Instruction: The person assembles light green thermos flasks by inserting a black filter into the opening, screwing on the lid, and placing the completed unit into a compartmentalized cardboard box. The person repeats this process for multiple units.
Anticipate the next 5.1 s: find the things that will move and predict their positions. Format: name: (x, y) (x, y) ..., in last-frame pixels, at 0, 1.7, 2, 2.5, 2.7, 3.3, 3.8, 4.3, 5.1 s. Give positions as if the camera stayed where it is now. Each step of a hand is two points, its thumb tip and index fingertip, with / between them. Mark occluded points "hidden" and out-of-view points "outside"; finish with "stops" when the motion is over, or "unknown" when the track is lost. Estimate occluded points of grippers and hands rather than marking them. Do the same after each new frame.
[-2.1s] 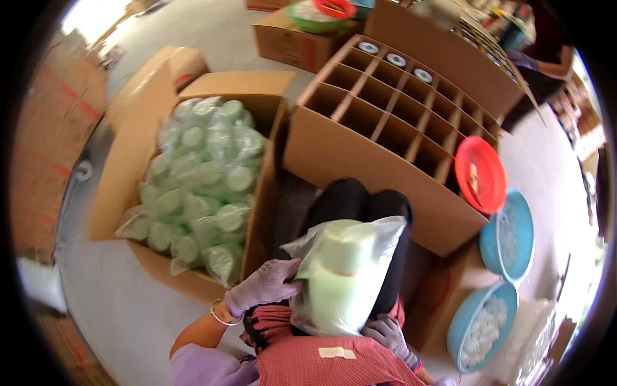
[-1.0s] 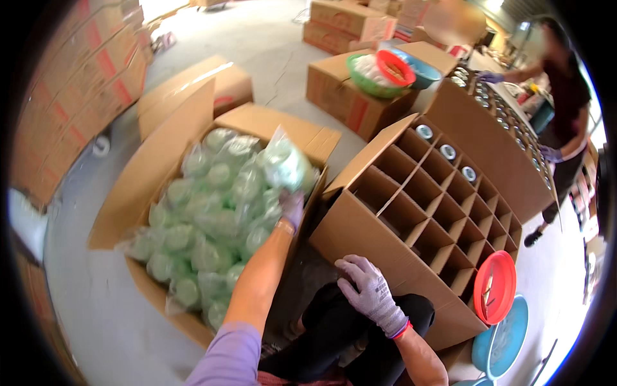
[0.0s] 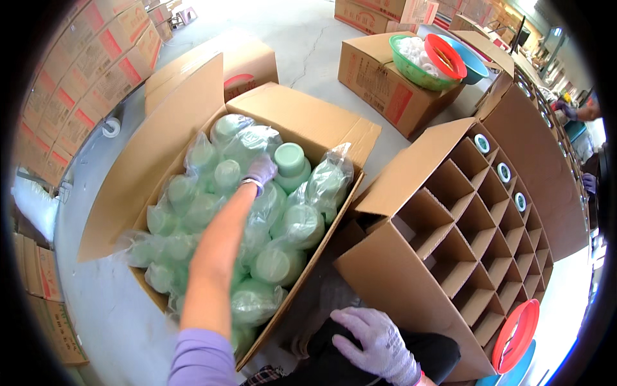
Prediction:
light green thermos body: (292, 174) outside outside outside outside outside (480, 360) (488, 352) (482, 355)
light green cup lid: (289, 157) outside outside (534, 321) (524, 315) (527, 337) stops
wooden-handled knife: (509, 340) (509, 340) (509, 340) (509, 340) (509, 340) (520, 343) (530, 346) outside outside
left hand: (275, 164)/(273, 165) outside/(400, 369) outside outside/(387, 371) outside/(384, 385) outside/(494, 381) (447, 376)/(501, 361) outside outside
right hand: (337, 341)/(339, 316) outside/(429, 385) outside (524, 319)/(537, 316) (515, 318)/(525, 312) (507, 314)/(506, 311) (539, 339)/(542, 333) outside outside

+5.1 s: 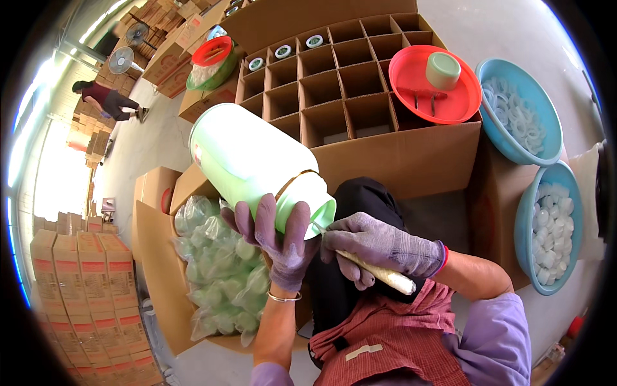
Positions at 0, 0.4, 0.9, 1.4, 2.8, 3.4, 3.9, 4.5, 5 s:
light green thermos body: (257, 162) (269, 166) (287, 166) (264, 177) (327, 268) stops
wooden-handled knife: (374, 268) (353, 280) (347, 289) (421, 176) (431, 88) stops
round green base cap with black center: hidden hidden hidden hidden (312, 220) (295, 168) (326, 163) (298, 155) (304, 148)
left hand: (313, 213)/(297, 206) (323, 226)/(279, 202) (340, 206)/(285, 198) (279, 205)/(224, 192) (279, 238)/(307, 199) (281, 197)/(303, 176) (347, 195)/(335, 153) (281, 169)/(302, 144) (280, 153)/(304, 129)
right hand: (327, 239)/(332, 261) (310, 240)/(307, 265) (319, 243)/(307, 264) (388, 132)/(394, 145) (323, 206)/(327, 183) (311, 183)/(288, 147) (329, 151)/(319, 159) (312, 172)/(296, 134) (315, 161)/(306, 124)

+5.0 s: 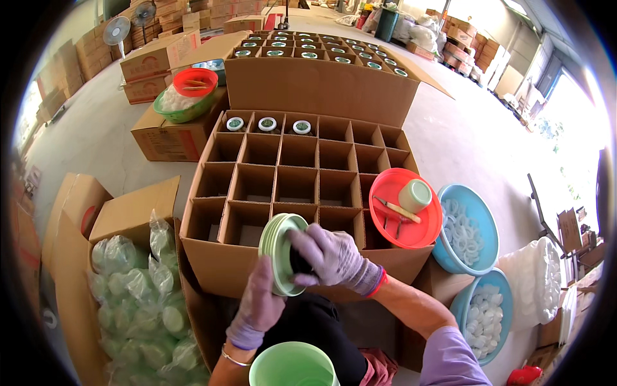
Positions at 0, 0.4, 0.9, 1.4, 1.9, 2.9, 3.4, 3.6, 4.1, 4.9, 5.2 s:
light green thermos body: (293, 368) (293, 368) (293, 368) (293, 368) (293, 368) outside outside outside (291, 367) (313, 377) (313, 377)
round green base cap with black center: (286, 254) (328, 226) (333, 208) (333, 208) (333, 208) (333, 208) (333, 208) (333, 208) (333, 208) (267, 271) (289, 306)
silver glass thermos liner: (302, 127) (302, 127) (303, 129) (295, 109) (296, 274) (296, 347) (296, 374) (296, 381) (257, 361) (308, 379) (308, 379)
left hand: (271, 259)/(291, 234) (309, 273)/(321, 256) (296, 261)/(299, 248) (268, 248)/(271, 230) (238, 271)/(280, 252) (247, 376)/(246, 360) (241, 376)/(248, 364) (239, 371)/(250, 360) (263, 356)/(261, 337) (255, 306)/(270, 267) (327, 359)/(306, 311)
right hand: (292, 268)/(293, 228) (325, 213)/(322, 211) (300, 126)/(299, 119) (302, 110)/(304, 90) (323, 285)/(317, 241) outside/(325, 385) outside/(281, 356) outside/(285, 356) (344, 370)/(338, 355) (276, 288)/(282, 250) (293, 302)/(281, 291)

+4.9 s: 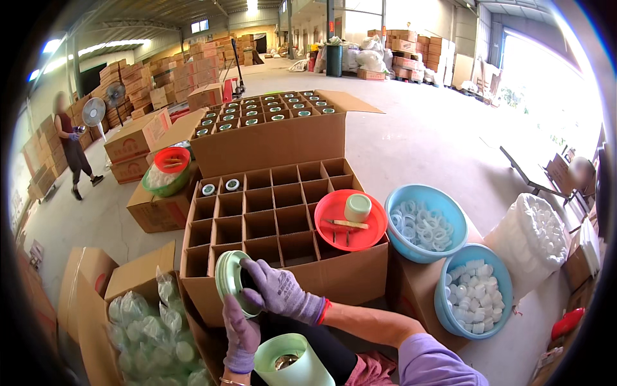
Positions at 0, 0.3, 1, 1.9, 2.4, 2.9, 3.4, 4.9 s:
light green thermos body: (292, 364) (292, 364) (302, 379) outside (302, 364) (300, 328) (298, 336) (251, 338)
round green base cap with black center: (238, 283) (255, 303) (275, 357) (310, 347) (331, 339) (347, 313) (336, 318) (266, 320)
left hand: (227, 299)/(240, 279) (287, 338)/(262, 300) (283, 372)/(278, 354) (305, 368)/(313, 361) (266, 343)/(276, 341) (274, 332)/(277, 329) (262, 325)/(268, 322) (211, 331)/(215, 327)
right hand: (245, 293)/(243, 264) (257, 299)/(249, 294) (268, 355)/(258, 340) outside (343, 352)/(315, 318) (332, 287)/(313, 287) (324, 299)/(310, 280) (345, 229)/(346, 222)

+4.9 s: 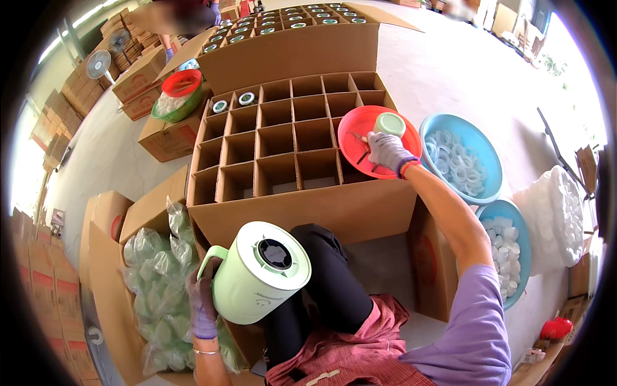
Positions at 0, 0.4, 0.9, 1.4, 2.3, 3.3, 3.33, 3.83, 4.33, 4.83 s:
light green thermos body: (255, 275) (252, 274) (274, 268) (269, 276) (296, 318) (255, 262) (254, 262) (239, 232) (239, 238) (228, 234)
light green cup lid: (389, 126) (389, 126) (389, 126) (389, 126) (389, 126) (389, 126) (389, 126) (381, 123) (292, 236) (271, 228)
round green base cap with black center: (274, 254) (271, 256) (313, 254) (289, 261) (276, 291) hidden hidden hidden hidden hidden
red-handled two-prong wrench: (368, 157) (303, 266) (321, 236) (331, 280) (373, 165) (382, 167) stops
white plastic stopper: hidden hidden hidden hidden hidden (331, 271) (331, 272) (297, 210) hidden hidden
left hand: (214, 268)/(219, 263) (222, 262)/(226, 253) (227, 285)/(229, 272) (219, 277)/(223, 267) (272, 331)/(269, 312) (264, 309)/(267, 302) (264, 310)/(266, 301) (233, 275)/(239, 266) (241, 284)/(243, 274) (238, 294)/(238, 278)
right hand: (371, 150)/(373, 143) (305, 249)/(295, 245) (312, 237)/(310, 245) (326, 269)/(312, 264) (374, 162)/(378, 157) (309, 286)/(329, 234) (307, 289)/(327, 232) (368, 131)/(378, 104) (300, 268)/(285, 233) (270, 272)/(262, 220)

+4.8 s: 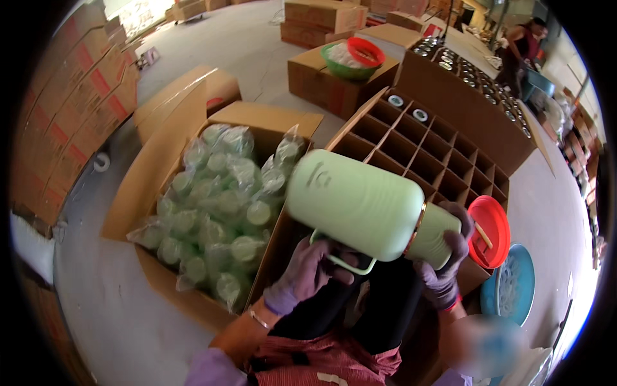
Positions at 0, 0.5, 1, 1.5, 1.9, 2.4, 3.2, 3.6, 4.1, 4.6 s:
light green thermos body: (355, 205) (377, 304) (354, 317) (354, 317) (354, 317) (354, 317) (293, 310) (239, 146) (260, 153) (260, 169)
light green cup lid: (434, 235) (408, 247) (379, 282) (379, 282) (379, 282) (379, 282) (247, 260) (196, 143) (259, 146) (256, 162)
clear plastic bag: (236, 142) (236, 142) (236, 142) (264, 111) (347, 176) (377, 253) (285, 299) (232, 147) (259, 148) (259, 165)
left hand: (335, 260)/(346, 247) (331, 291)/(359, 295) (243, 155)/(240, 154) (194, 89)/(217, 73) (350, 221)/(327, 187) (314, 299)/(326, 297) (252, 320)/(264, 312) (242, 166)/(243, 162) (268, 156)/(267, 160) (220, 165)/(218, 167)
right hand: (413, 266)/(446, 228) (425, 238)/(404, 217) (378, 246)/(367, 238) (351, 197)/(367, 153) (370, 200)/(376, 192) (390, 324)/(406, 308) (361, 352)/(341, 341) (297, 189)/(291, 179) (318, 236)/(310, 222) (313, 233)/(309, 217)

